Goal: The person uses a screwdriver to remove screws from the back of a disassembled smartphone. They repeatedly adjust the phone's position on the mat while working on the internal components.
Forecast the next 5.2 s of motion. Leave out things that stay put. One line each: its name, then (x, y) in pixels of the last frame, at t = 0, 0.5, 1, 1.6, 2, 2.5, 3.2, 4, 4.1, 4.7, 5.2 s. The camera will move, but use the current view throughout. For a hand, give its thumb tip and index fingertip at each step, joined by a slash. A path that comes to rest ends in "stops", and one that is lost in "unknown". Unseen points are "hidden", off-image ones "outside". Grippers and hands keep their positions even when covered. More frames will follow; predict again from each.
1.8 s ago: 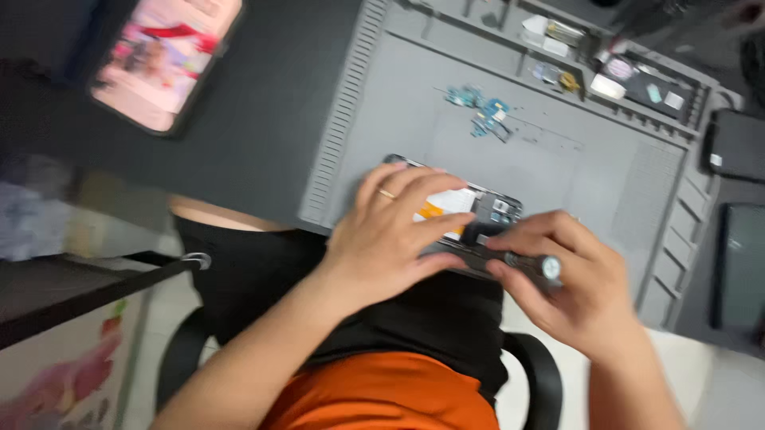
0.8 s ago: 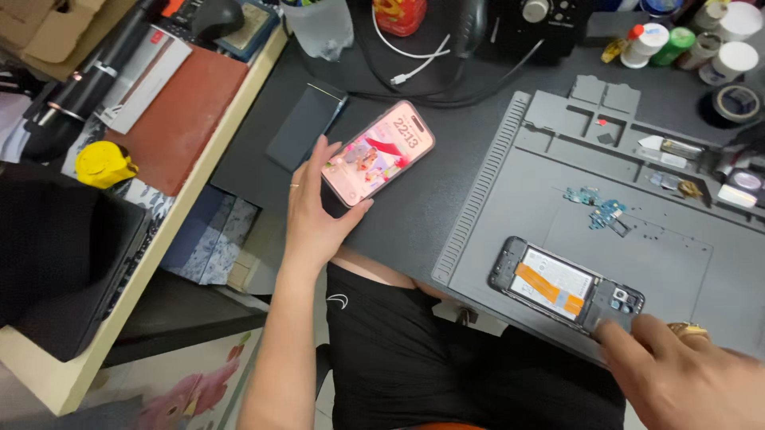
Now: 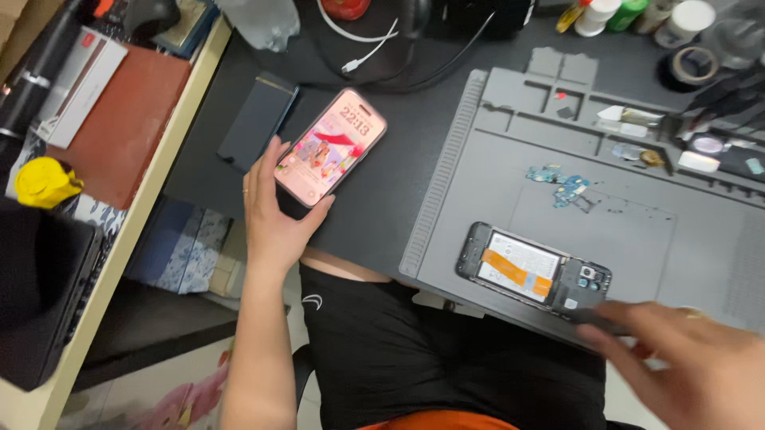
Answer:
gray precision screwdriver: (592, 319) (674, 285) (684, 286) outside (698, 215) (707, 221) (641, 320) (633, 328) (630, 328) (689, 330) (681, 326)
left hand: (327, 199)/(276, 141) (351, 197)/(295, 144) (513, 275)/(509, 232) (504, 263)/(505, 223) (505, 261)/(504, 221) (507, 265)/(509, 227) (569, 295)/(557, 287) (563, 289)/(553, 292) (562, 290)/(553, 293) (576, 309)/(562, 275) (573, 308)/(562, 277)
right hand: (588, 326)/(598, 311) (689, 295)/(680, 284) (683, 295)/(694, 281) (744, 205)/(741, 208) (674, 213)/(679, 208) (680, 215)/(681, 214) (626, 316)/(620, 307) (613, 322)/(616, 311) (609, 323)/(613, 312) (669, 322)/(670, 315) (659, 314)/(663, 309)

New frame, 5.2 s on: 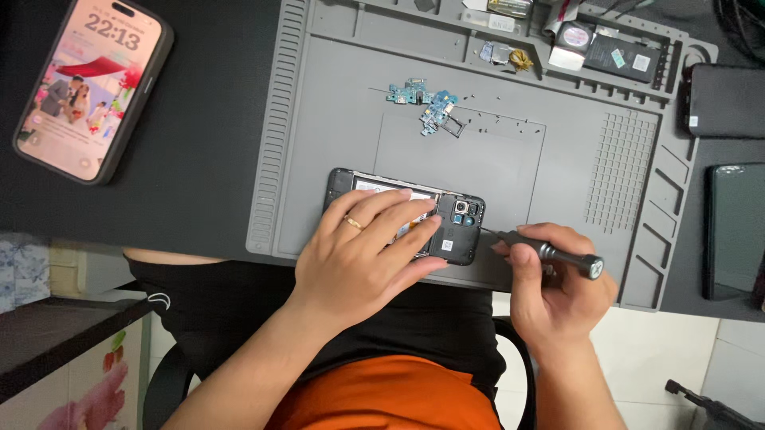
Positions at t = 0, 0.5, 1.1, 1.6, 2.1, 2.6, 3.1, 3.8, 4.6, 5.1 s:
disassembled black smartphone: (404, 216) (404, 219) (397, 214) (414, 211) (410, 212) (404, 229) (402, 235) (405, 234) (402, 229) (399, 231)
gray precision screwdriver: (544, 251) (524, 235) (502, 204) (527, 178) (563, 139) (591, 80) (580, 96) (584, 109) (496, 263) (520, 300)
left hand: (446, 253)/(431, 222) (444, 261)/(435, 216) (437, 260)/(429, 193) (449, 250)/(442, 185) (444, 251)/(439, 189) (442, 266)/(434, 206) (447, 269)/(429, 215) (447, 266)/(430, 214) (440, 275)/(425, 262) (434, 280)/(422, 254)
right hand: (524, 243)/(529, 235) (499, 243)/(505, 203) (491, 217)/(537, 200) (493, 222)/(511, 210) (524, 162)/(533, 149) (601, 43)/(605, 84) (560, 88)/(557, 101) (565, 96)/(559, 106) (496, 267)/(485, 255) (515, 300)/(518, 284)

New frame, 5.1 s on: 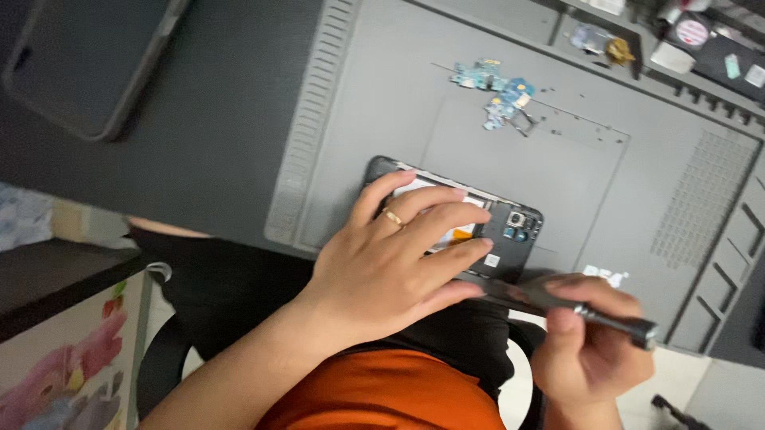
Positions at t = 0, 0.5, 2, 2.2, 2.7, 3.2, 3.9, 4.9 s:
gray precision screwdriver: (568, 311) (572, 317) (554, 320) (555, 321) (573, 317) (561, 320) (528, 296) hidden
left hand: (480, 278)/(476, 250) (483, 282)/(474, 253) (480, 271)/(469, 275) (481, 274)/(468, 276) (492, 287)/(486, 255) (501, 284)/(490, 229) (493, 280)/(489, 230) (446, 251)/(473, 218)
right hand: (565, 311)/(566, 293) (559, 309)/(564, 299) (538, 324)/(534, 297) (538, 322)/(532, 296) (566, 329)/(559, 299) (552, 324)/(558, 300) (522, 307)/(541, 279) (486, 278)/(484, 237)

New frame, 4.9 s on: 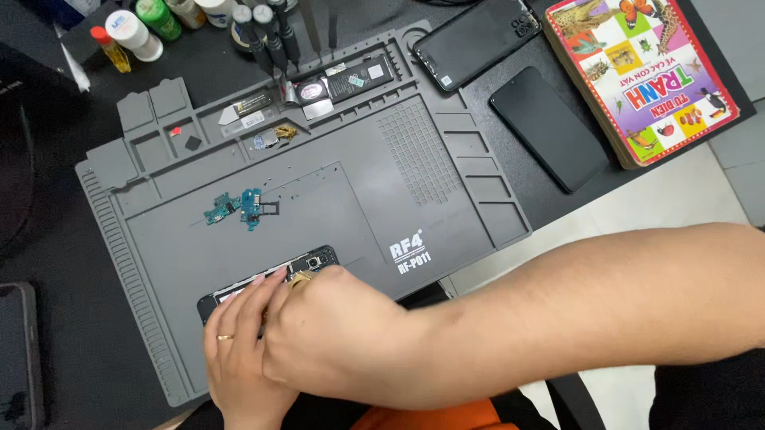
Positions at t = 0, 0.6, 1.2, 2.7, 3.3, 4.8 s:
disassembled black smartphone: (270, 287) (254, 295) (261, 300) (253, 305) (252, 306) (263, 298)
gray precision screwdriver: hidden hidden (299, 105) (273, 254) (283, 256) (367, 220)
left hand: (283, 317)/(287, 282) (299, 322)/(290, 283) (312, 312)/(278, 287) (274, 310)/(254, 306) (265, 305)/(262, 309) (339, 328)/(266, 270)
right hand: (305, 317)/(284, 293) (308, 299)/(309, 307) (285, 122)/(296, 122) (260, 279)/(264, 268) (271, 278)/(281, 269) (346, 222)/(356, 215)

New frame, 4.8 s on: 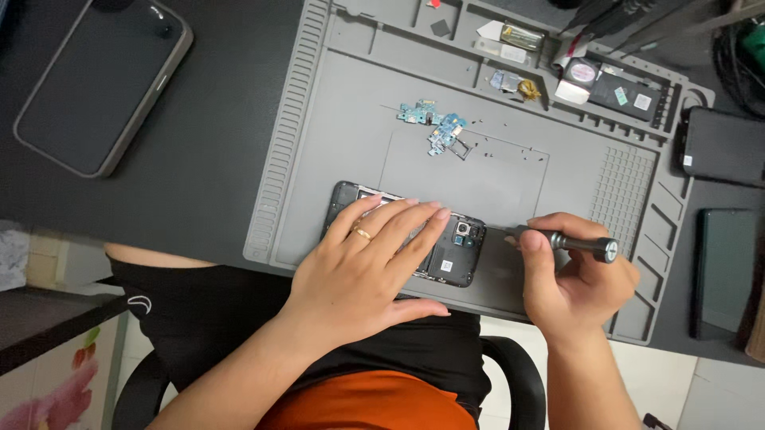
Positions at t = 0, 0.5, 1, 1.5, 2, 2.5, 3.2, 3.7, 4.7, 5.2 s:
disassembled black smartphone: (404, 233) (407, 238) (408, 233) (408, 233) (408, 233) (408, 233) (384, 255) (453, 193) (421, 211) (428, 213)
gray precision screwdriver: (556, 241) (551, 253) (544, 198) (540, 166) (544, 173) (560, 153) (609, 92) (660, 64) (574, 75) (521, 154)
left hand: (450, 310)/(443, 215) (452, 315)/(445, 228) (366, 280)/(350, 201) (278, 218)/(259, 143) (283, 207)/(267, 155) (286, 190)/(268, 137) (446, 293)/(445, 254) (433, 189)/(391, 83) (405, 204)/(385, 106) (454, 216)/(433, 189)
right hand: (535, 228)/(542, 227) (517, 239)/(518, 234) (510, 202)/(538, 199) (521, 178)/(534, 149) (522, 182)/(555, 180) (593, 69)/(581, 76) (580, 91)/(616, 81) (618, 61)/(626, 53) (552, 79)/(549, 83) (503, 164)/(510, 181)

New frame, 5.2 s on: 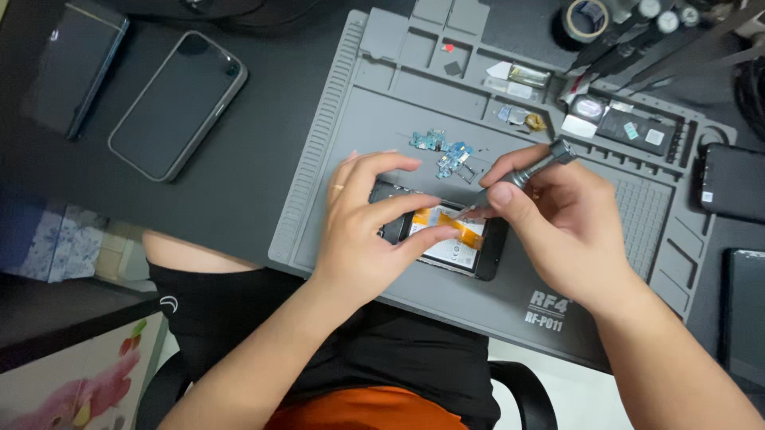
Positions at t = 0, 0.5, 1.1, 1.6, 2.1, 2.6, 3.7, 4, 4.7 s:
disassembled black smartphone: (435, 231) (437, 234) (434, 234) (432, 229) (426, 229) (422, 230) (412, 231) (407, 231) (396, 228)
gray precision screwdriver: (516, 180) (507, 188) (503, 195) (529, 196) (519, 204) (468, 219) (425, 258) (426, 235) (420, 242)
left hand: (456, 234)/(438, 209) (451, 231)/(440, 230) (451, 230)/(439, 228) (421, 264)/(402, 219) (380, 260)/(359, 187) (362, 262)/(354, 189) (338, 240)/(364, 199) (329, 238)/(348, 196) (337, 242)/(352, 213)
right hand: (499, 188)/(508, 205) (488, 198)/(508, 215) (476, 205)/(474, 200) (496, 208)/(505, 208) (490, 213)/(504, 202) (449, 232)/(450, 220) (403, 266)/(396, 244) (412, 249)/(452, 234) (408, 251)/(436, 230)

